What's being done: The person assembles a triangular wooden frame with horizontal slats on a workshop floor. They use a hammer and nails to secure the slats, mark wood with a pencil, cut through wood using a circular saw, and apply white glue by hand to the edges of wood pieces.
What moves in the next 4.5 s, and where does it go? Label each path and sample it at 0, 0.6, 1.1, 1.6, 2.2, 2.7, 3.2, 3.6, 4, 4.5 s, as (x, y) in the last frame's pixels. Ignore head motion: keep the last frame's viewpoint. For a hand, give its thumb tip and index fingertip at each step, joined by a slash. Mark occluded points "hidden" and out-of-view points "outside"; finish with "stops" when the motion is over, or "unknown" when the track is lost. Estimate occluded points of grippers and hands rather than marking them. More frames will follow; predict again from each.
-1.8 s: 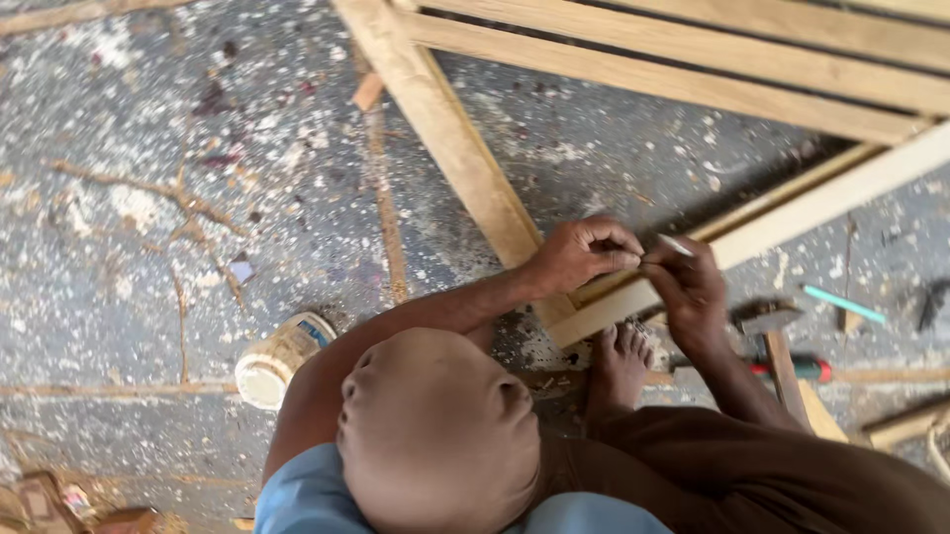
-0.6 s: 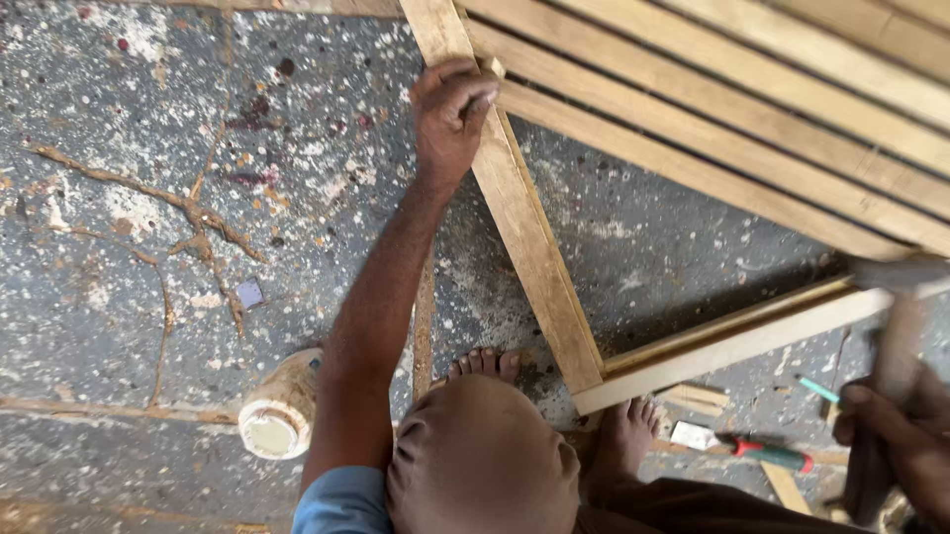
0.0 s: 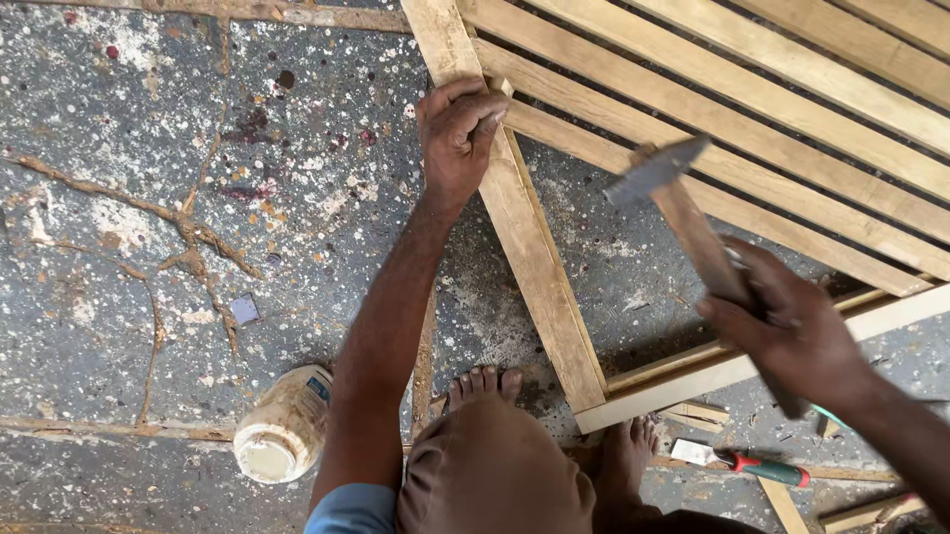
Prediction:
hammer with wooden handle: (698, 237) (660, 175) (627, 190) (598, 188) (567, 158) (567, 163) (588, 154) (586, 150) (559, 159) (560, 150)
left hand: (505, 111)/(505, 100) (495, 116)/(494, 107) (502, 113)/(498, 108) (510, 114)/(501, 92) (508, 122)/(497, 84) (511, 118)/(501, 80) (511, 110)/(505, 67) (494, 105)/(461, 60) (498, 98)/(420, 67) (507, 104)/(423, 74)
right hand: (701, 309)/(716, 252) (626, 244)/(660, 195) (607, 248)/(642, 202) (592, 241)/(641, 193) (570, 211)/(592, 176) (572, 209)/(587, 183) (579, 206)/(598, 176) (585, 211)/(613, 173) (572, 208)/(590, 175) (576, 205)/(592, 176)

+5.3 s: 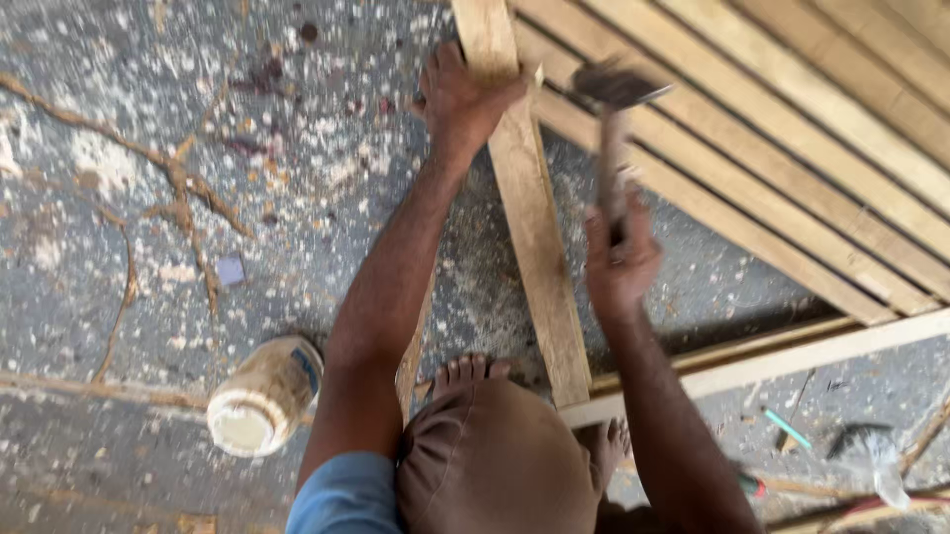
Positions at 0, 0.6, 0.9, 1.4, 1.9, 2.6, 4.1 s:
hammer with wooden handle: (612, 151) (606, 139) (583, 140) (610, 146) (582, 141) (584, 136) (639, 287)
left hand: (531, 86)/(452, 49) (527, 86)/(460, 52) (530, 87)/(461, 48) (532, 90)/(456, 45) (534, 85)/(461, 42) (534, 88)/(465, 44) (446, 78)/(423, 49)
right hand: (590, 200)/(614, 176) (596, 198)/(623, 168) (586, 200)/(608, 165) (595, 201)/(614, 171) (595, 199)/(612, 167) (601, 195)/(616, 163) (783, 357)/(784, 322)

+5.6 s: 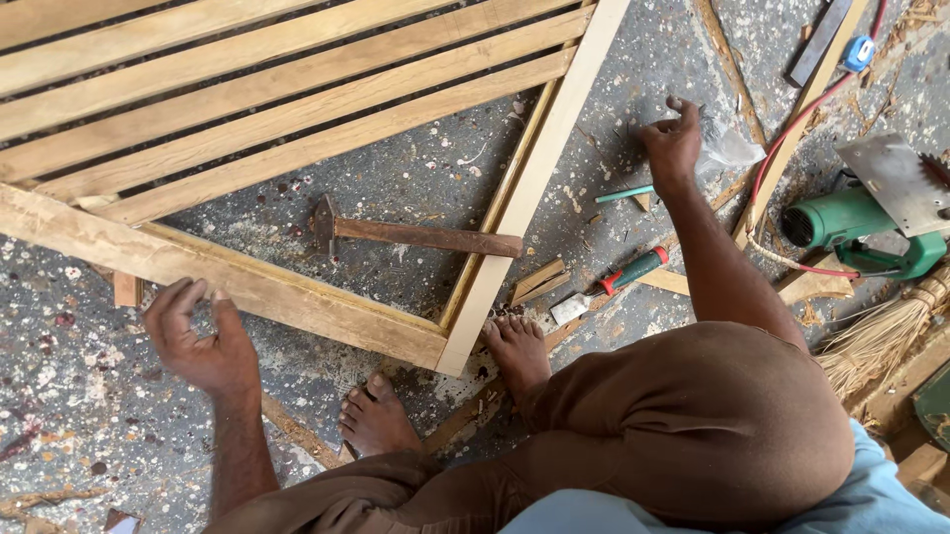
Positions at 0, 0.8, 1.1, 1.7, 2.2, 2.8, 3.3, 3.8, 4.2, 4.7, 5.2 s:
hammer with wooden handle: (408, 234) (408, 234) (408, 234) (408, 234) (408, 234) (408, 234) (405, 242) (417, 237) (414, 235) (287, 138) (157, 196)
small wooden spacer block: (97, 200) (97, 200) (97, 200) (133, 203) hidden hidden (28, 140) stops
small metal nail: hidden hidden (433, 248) hidden hidden hidden (161, 215) (162, 207) (159, 203) (174, 195) (177, 188)
left hand: (217, 294)/(203, 285) (422, 276)/(424, 258) (414, 280)/(420, 258) (164, 203)/(155, 202) (113, 163)/(114, 166) (99, 195)/(99, 195) (162, 218)/(154, 217) (162, 211)/(155, 206) (158, 207)/(152, 203) (176, 197)/(158, 195) (186, 190)/(143, 185)
right hand: (639, 123)/(670, 90) (446, 265)/(412, 208) (439, 268)/(412, 211) (486, 221)/(478, 197) (492, 234)/(482, 210) (490, 259)/(477, 222) (501, 261)/(488, 223) (506, 256)/(494, 215) (507, 255)/(501, 222) (434, 173)/(422, 138) (301, 196)/(271, 153)

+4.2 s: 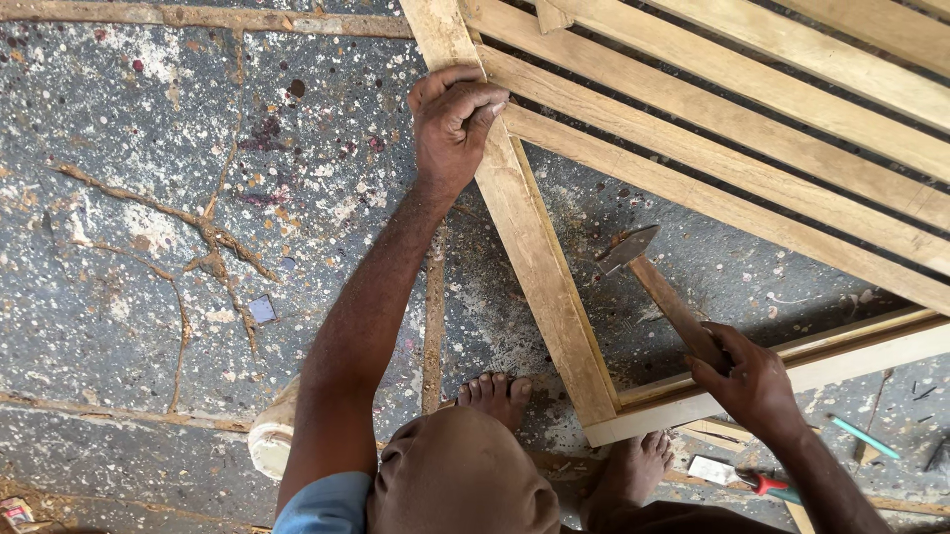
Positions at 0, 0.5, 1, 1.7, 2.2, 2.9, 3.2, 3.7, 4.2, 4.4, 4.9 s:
hammer with wooden handle: (668, 301) (773, 217) (580, 142) (586, 145) (587, 138) (554, 143) (562, 146) (597, 129) (567, 142) (601, 146) (573, 136)
small metal nail: (508, 99) (523, 103) (533, 100) (535, 97) (536, 94) hidden hidden hidden hidden hidden hidden
left hand: (504, 101)/(504, 95) (520, 104)/(516, 94) (530, 104)/(518, 80) (529, 107)/(519, 79) (529, 106)/(515, 77) (543, 145)/(476, 81) stops
right hand: (692, 364)/(706, 331) (768, 292)/(793, 258) (623, 197)/(652, 153) (612, 198)/(621, 169) (614, 200)/(627, 168) (599, 200)/(609, 158) (603, 189)/(616, 161) stops

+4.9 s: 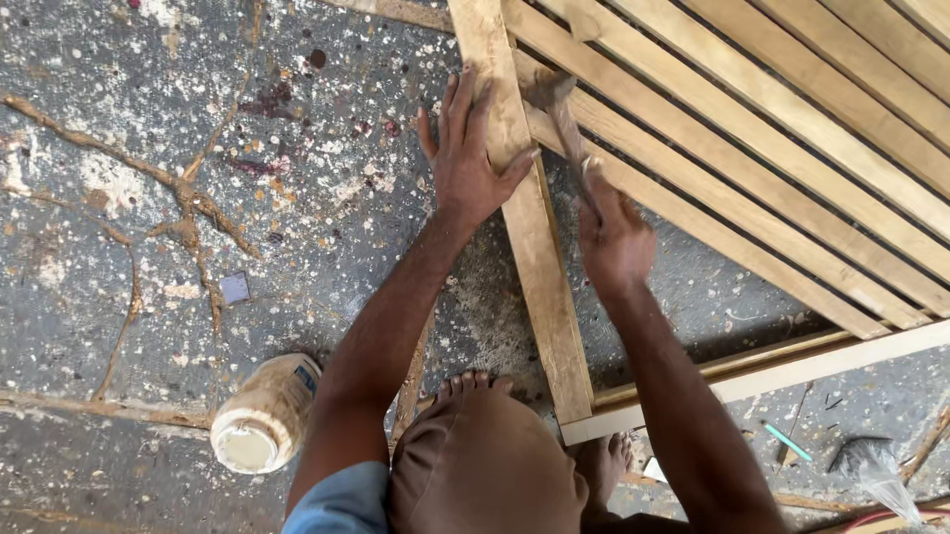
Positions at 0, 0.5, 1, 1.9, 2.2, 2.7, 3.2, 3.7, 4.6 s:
hammer with wooden handle: (573, 148) (613, 157) (584, 142) (681, 342) (661, 350) stops
small metal nail: hidden hidden hidden hidden hidden hidden hidden (648, 300) (509, 108)
left hand: (535, 156)/(486, 85) (537, 151)/(488, 83) (539, 153)/(488, 83) (504, 134)/(506, 95) (493, 142)/(481, 121) (503, 213)/(494, 196) (596, 313)/(609, 300) (597, 302)/(631, 295) (507, 110)/(507, 106)
right hand: (587, 204)/(598, 181) (594, 201)/(614, 177) (600, 200)/(613, 170) (676, 376)/(721, 315) (772, 387)/(794, 378) (808, 385)/(854, 379) (747, 356)/(798, 333) (642, 339)/(674, 301) (658, 382)/(680, 344)

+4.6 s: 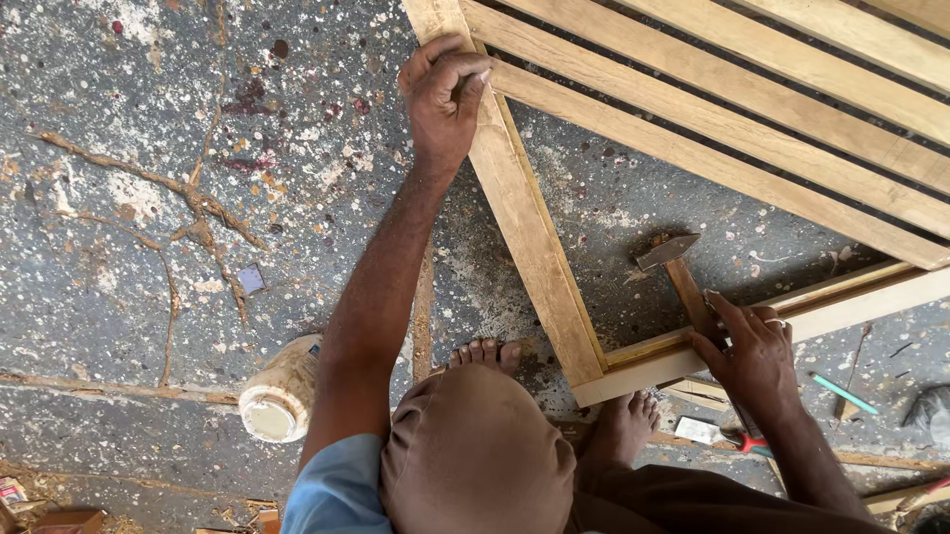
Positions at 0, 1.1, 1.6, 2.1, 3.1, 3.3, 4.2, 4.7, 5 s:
hammer with wooden handle: (692, 301) (735, 144) (574, 95) (584, 96) (580, 78) (584, 97) (606, 90) (570, 85) (572, 82)
small metal nail: (491, 68) (510, 60) (513, 54) (518, 48) hidden hidden hidden hidden hidden
left hand: (491, 70)/(489, 66) (511, 62)/(504, 45) (513, 65)/(498, 35) (515, 59)/(497, 27) (485, 40)/(436, 7) (486, 37)/(434, 7) (489, 38)/(437, 6) (491, 32)/(440, 1) (490, 29)/(440, 0)
right hand: (693, 340)/(714, 297) (744, 229)/(777, 172) (595, 161)/(611, 117) (592, 159)/(605, 122) (594, 152)/(607, 110) (597, 150)/(607, 115) (594, 151)/(605, 127) (591, 152)/(602, 120) (600, 146)/(611, 113)

